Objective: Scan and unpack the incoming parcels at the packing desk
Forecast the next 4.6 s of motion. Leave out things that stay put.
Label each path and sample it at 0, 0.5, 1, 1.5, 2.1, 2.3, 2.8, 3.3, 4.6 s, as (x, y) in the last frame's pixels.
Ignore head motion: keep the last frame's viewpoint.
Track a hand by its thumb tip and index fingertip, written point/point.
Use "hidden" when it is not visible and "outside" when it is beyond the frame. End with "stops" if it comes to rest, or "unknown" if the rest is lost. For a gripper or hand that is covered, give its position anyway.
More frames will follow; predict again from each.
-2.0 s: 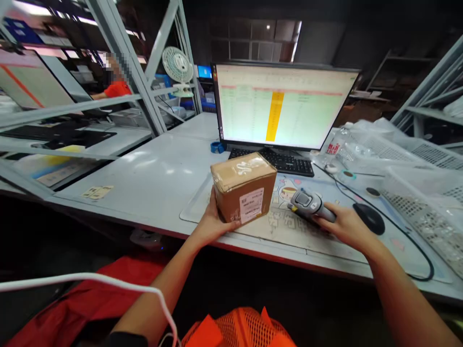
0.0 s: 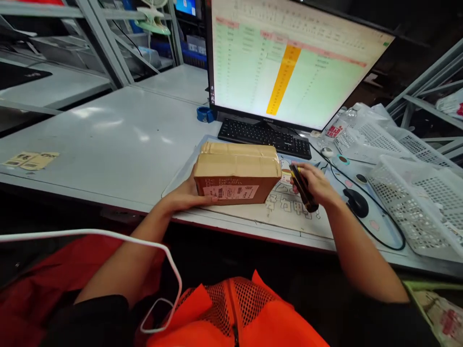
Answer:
brown cardboard parcel: (237, 174) (238, 176) (254, 183) (276, 192) (247, 186) (243, 183) (248, 183) (249, 189) (236, 185)
black and yellow utility knife: (303, 188) (301, 184) (305, 200) (318, 204) (304, 189) (299, 198) (313, 219) (280, 146) (313, 208)
right hand: (295, 167)/(290, 170) (280, 156)/(284, 173) (294, 168)/(292, 183) (307, 175)/(304, 181) (292, 157)/(292, 165) (286, 165)/(283, 173) (294, 181)/(295, 192) (224, 157)/(229, 160) (249, 170)/(254, 164)

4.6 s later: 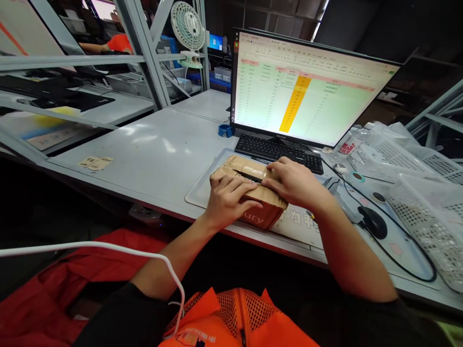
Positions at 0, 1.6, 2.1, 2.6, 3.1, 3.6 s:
brown cardboard parcel: (250, 191) (330, 222) hidden hidden hidden hidden
grey barcode scanner: (344, 199) (344, 199) (344, 199) (344, 199) (335, 196) (314, 215)
white and pink product box: hidden hidden hidden (237, 171) (260, 185) (262, 172)
right hand: (261, 178)/(266, 174) (306, 322)/(354, 231) unknown

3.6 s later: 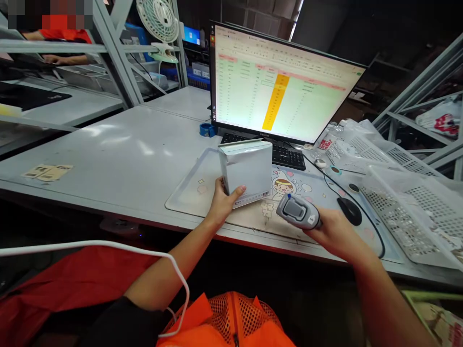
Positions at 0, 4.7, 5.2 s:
left hand: (244, 186)/(229, 179) outside/(54, 346) outside

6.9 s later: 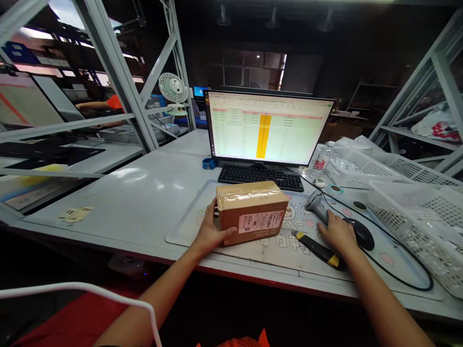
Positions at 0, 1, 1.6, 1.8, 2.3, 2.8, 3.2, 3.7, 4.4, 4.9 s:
brown cardboard parcel: (252, 211) (242, 205) (229, 208) (227, 206) (228, 207) (229, 208) (231, 208) (230, 211) (227, 213) (227, 212)
grey barcode scanner: (318, 207) (308, 218) (307, 191) (318, 217) stops
black and yellow utility knife: (318, 250) (318, 250) (318, 250) (318, 250) (316, 249) (314, 248) (305, 237) (282, 212) (281, 223) (281, 229)
left hand: (235, 227)/(217, 197) (228, 223)/(207, 194) (215, 228)/(200, 197) (215, 228)/(201, 199) (214, 228)/(199, 197) (212, 228)/(198, 197) (214, 228)/(209, 196) (215, 231)/(216, 210) (216, 232)/(214, 216) (217, 231)/(212, 214)
right hand: (321, 222)/(329, 212) (316, 233)/(318, 226) (303, 194)/(305, 185) (279, 191)/(286, 189) (280, 189)/(282, 184) (290, 217)/(290, 210) (302, 235)/(300, 232) (265, 190)/(270, 201) (264, 198)/(270, 212) (264, 206)/(270, 222)

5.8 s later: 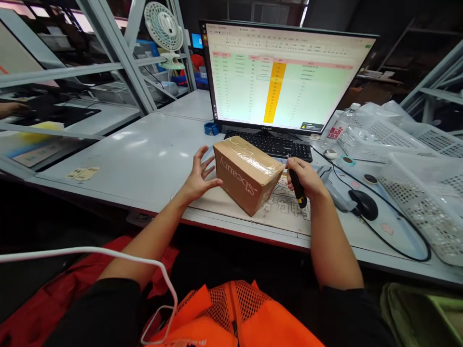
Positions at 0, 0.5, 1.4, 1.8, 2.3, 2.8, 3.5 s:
brown cardboard parcel: (247, 173) (245, 183) (249, 185) (254, 187) (249, 193) (229, 176) (238, 176)
black and yellow utility knife: (297, 185) (298, 189) (306, 198) (327, 194) (284, 152) (315, 201) (302, 206)
left hand: (222, 184)/(206, 149) (226, 202)/(228, 179) (234, 201)/(233, 180) (232, 201)/(232, 179) (227, 203)/(227, 168) (217, 192)/(208, 149) (239, 182)/(233, 177)
right hand: (287, 157)/(289, 168) (285, 157)/(285, 173) (284, 166)/(289, 184) (295, 172)/(307, 186) (231, 171)/(238, 176) (304, 195)/(304, 192) (238, 146)/(246, 151)

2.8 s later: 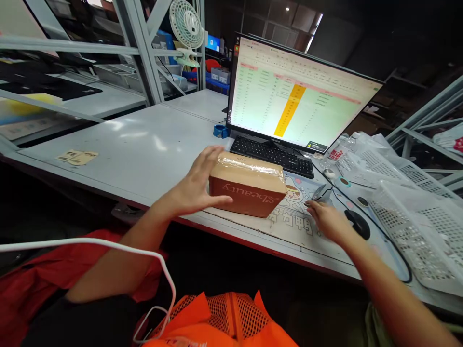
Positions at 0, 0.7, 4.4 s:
black and yellow utility knife: (315, 215) (302, 218) (302, 218)
white and pink product box: hidden (250, 174) (251, 185)
left hand: (235, 199)/(230, 154) (256, 190)/(248, 185) (241, 196)/(228, 179)
right hand: (308, 209)/(306, 205) (255, 155)/(260, 160) (324, 208)/(329, 182)

